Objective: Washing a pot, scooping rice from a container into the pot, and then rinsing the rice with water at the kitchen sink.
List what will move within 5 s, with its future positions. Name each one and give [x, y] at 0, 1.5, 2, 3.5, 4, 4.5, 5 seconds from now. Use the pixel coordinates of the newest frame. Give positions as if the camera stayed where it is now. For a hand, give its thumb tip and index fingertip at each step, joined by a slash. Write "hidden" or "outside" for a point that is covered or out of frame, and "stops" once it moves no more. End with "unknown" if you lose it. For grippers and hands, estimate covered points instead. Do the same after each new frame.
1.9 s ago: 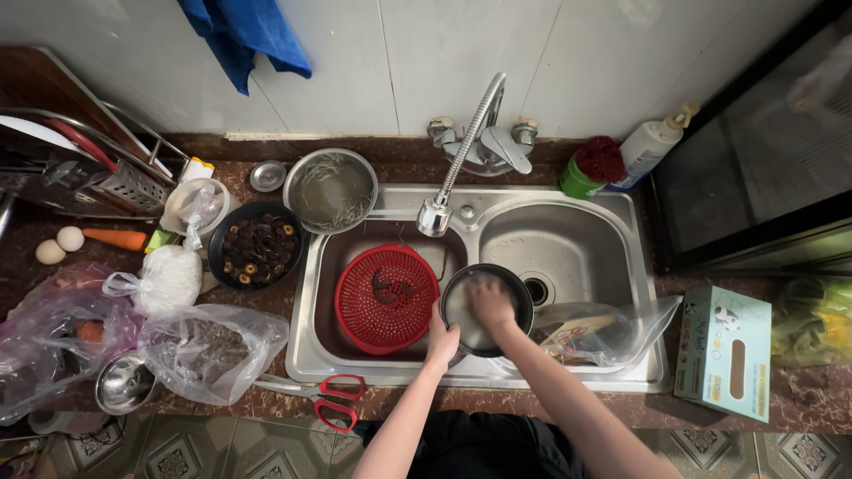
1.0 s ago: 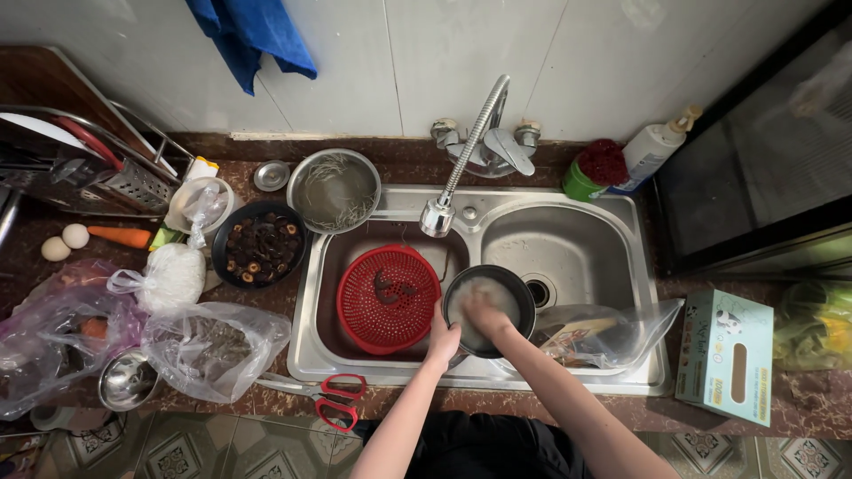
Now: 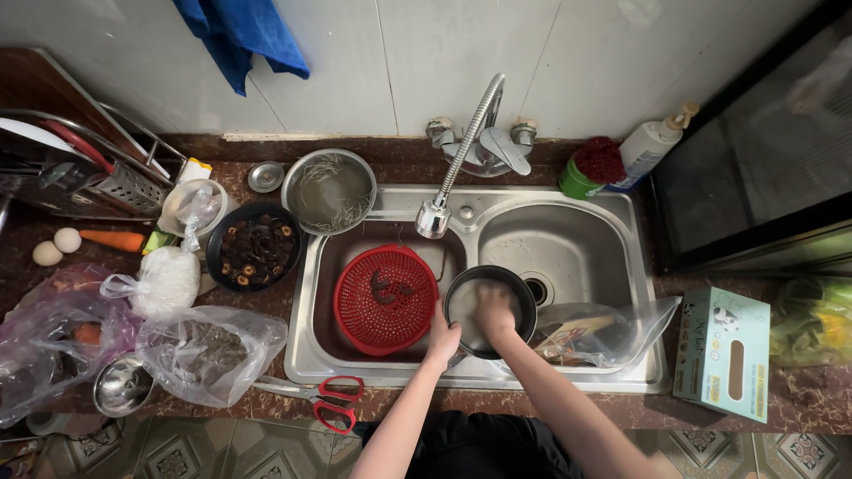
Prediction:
dark rice cooker pot: [490, 311] [493, 309] [491, 304] [484, 304] [485, 305] [474, 300] [474, 300]
left hand: [455, 325]/[448, 293] [459, 321]/[450, 292] [457, 316]/[450, 284] [449, 308]/[441, 277] [459, 310]/[428, 281] [378, 342]/[340, 315] outside
right hand: [476, 307]/[481, 288] [481, 303]/[475, 284] [485, 325]/[466, 298] [516, 296]/[531, 265] [516, 303]/[535, 277] [475, 319]/[469, 294] [448, 309]/[455, 292]

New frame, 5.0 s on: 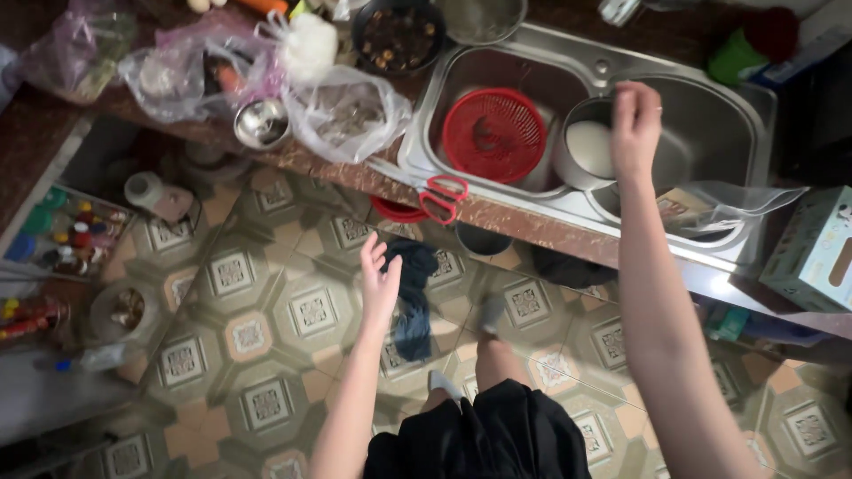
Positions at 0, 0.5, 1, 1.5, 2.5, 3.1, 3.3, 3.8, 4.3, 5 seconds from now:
dark rice cooker pot: [591, 145] [591, 145] [591, 145] [591, 145] [591, 145] [591, 145] [591, 145] [591, 145] [578, 164] [594, 161]
light blue plastic bucket: [482, 238] [482, 238] [482, 238] [482, 238] [461, 250] [518, 371] [661, 297] [759, 117] [646, 153] [636, 143]
left hand: [399, 260]/[373, 236] [377, 368]/[377, 355] [458, 304]/[458, 290] [409, 322]/[406, 313] [417, 310]/[406, 299] [440, 398]/[420, 361] [514, 373]/[497, 321] [578, 186]/[528, 172] [564, 189]/[537, 178] [566, 181]/[550, 163]
right hand: [611, 104]/[619, 94] [654, 92]/[636, 94] [521, 232]/[513, 242] [492, 264]/[491, 275] [482, 272]/[477, 274] [570, 373]/[561, 366] [703, 344]/[687, 341] [776, 170]/[772, 164] [682, 178]/[689, 173] [678, 150]/[689, 141]

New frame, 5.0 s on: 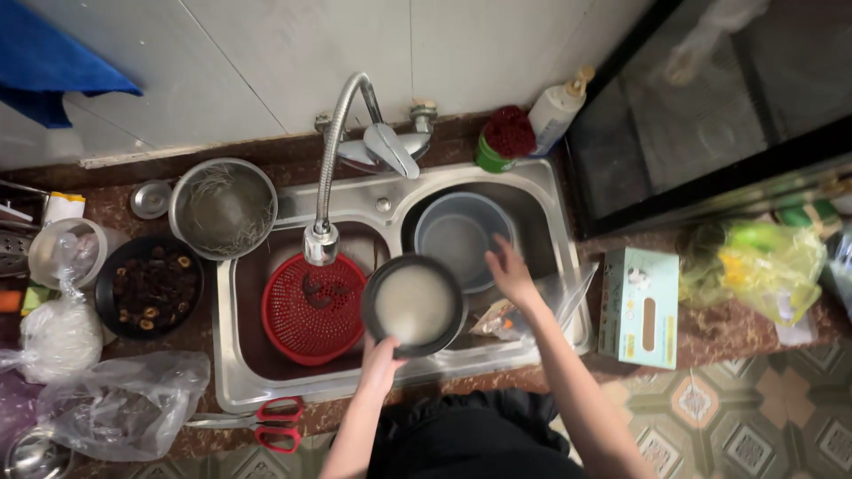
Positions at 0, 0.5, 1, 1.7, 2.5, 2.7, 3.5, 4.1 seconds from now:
dark rice cooker pot: [414, 305] [503, 283] [521, 282] [524, 278] [530, 278] [531, 277] stops
left hand: [396, 339]/[378, 312] [471, 312]/[480, 307] [486, 302]/[501, 312] [489, 300]/[506, 311] [499, 303]/[524, 315] [500, 303]/[525, 311] [507, 303]/[530, 312] [508, 304]/[532, 313]
right hand: [488, 256]/[496, 235] [548, 282]/[553, 257] [559, 272]/[572, 238] [559, 264]/[573, 227] [558, 256]/[566, 222] [557, 255]/[563, 221] [553, 251]/[557, 216] [550, 252]/[550, 216]

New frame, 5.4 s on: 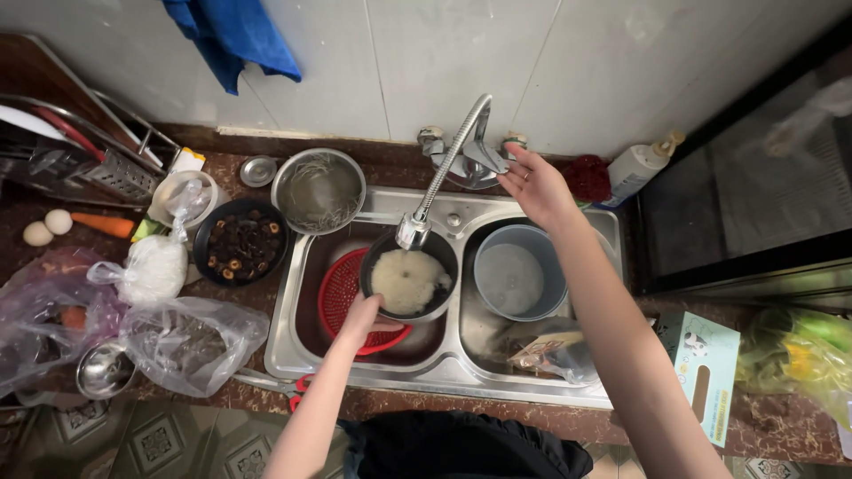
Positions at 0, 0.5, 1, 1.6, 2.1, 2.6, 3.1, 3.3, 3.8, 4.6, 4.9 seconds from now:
dark rice cooker pot: [409, 275] [426, 291] [437, 273] [420, 269] [421, 289] [474, 305] [473, 312] [468, 311] [461, 317] stops
left hand: [381, 300]/[383, 286] [394, 313]/[397, 289] [410, 296]/[418, 287] [391, 287]/[385, 257] [395, 318]/[395, 297] [438, 327]/[441, 304] [442, 330]/[445, 313] [437, 329]/[432, 302] [434, 338]/[429, 310] [430, 328]/[422, 304] [430, 329]/[421, 304]
right hand: [522, 153]/[507, 146] [497, 182]/[501, 160] [496, 188]/[500, 164] [497, 189]/[500, 164] [496, 225]/[496, 203] [474, 340]/[462, 339] [475, 315]/[475, 292] [465, 344]/[452, 342] [461, 331]/[456, 311] [454, 335]/[438, 321] [453, 339]/[439, 326]

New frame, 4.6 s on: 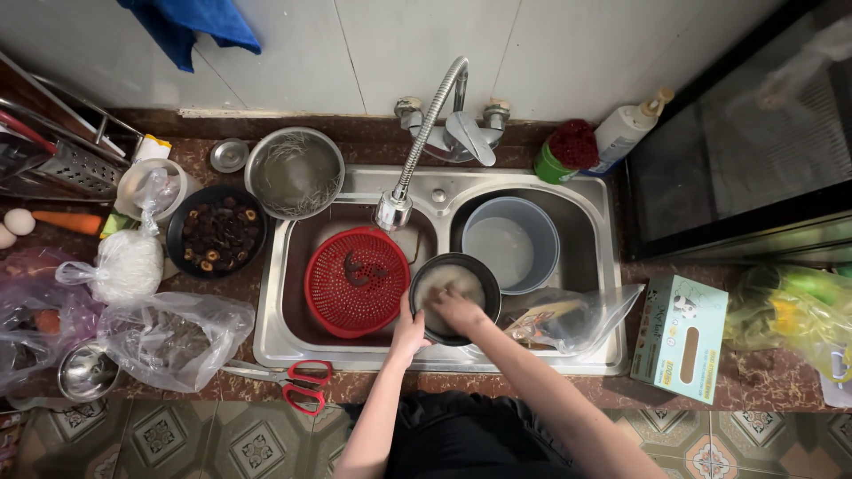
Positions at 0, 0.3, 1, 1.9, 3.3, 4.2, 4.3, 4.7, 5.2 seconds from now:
right hand: [446, 315]/[428, 302] [445, 319]/[430, 307] [450, 310]/[437, 293] [430, 308]/[433, 295] [442, 305]/[429, 288] [447, 305]/[430, 283] [441, 301]/[437, 293] [454, 285]/[464, 291] [437, 291]/[442, 289]

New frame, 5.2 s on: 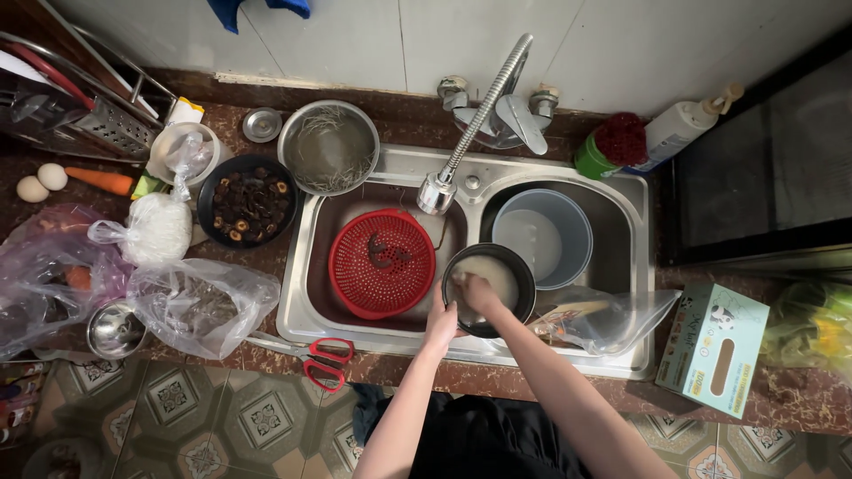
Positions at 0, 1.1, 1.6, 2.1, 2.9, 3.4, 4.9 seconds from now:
dark rice cooker pot: [489, 289] [494, 281] [493, 282] [501, 286] [509, 290] [502, 284] [583, 276]
left hand: [454, 302]/[445, 277] [461, 298]/[445, 255] [456, 303]/[443, 255] [459, 310]/[448, 261] [468, 311]/[457, 260] [459, 302]/[451, 252] [537, 288]/[549, 296]
right hand: [458, 280]/[463, 278] [459, 289]/[452, 279] [477, 281]/[470, 243] [473, 288]/[458, 267] [464, 287]/[469, 275] [469, 296]/[458, 281] [615, 307]/[605, 298]

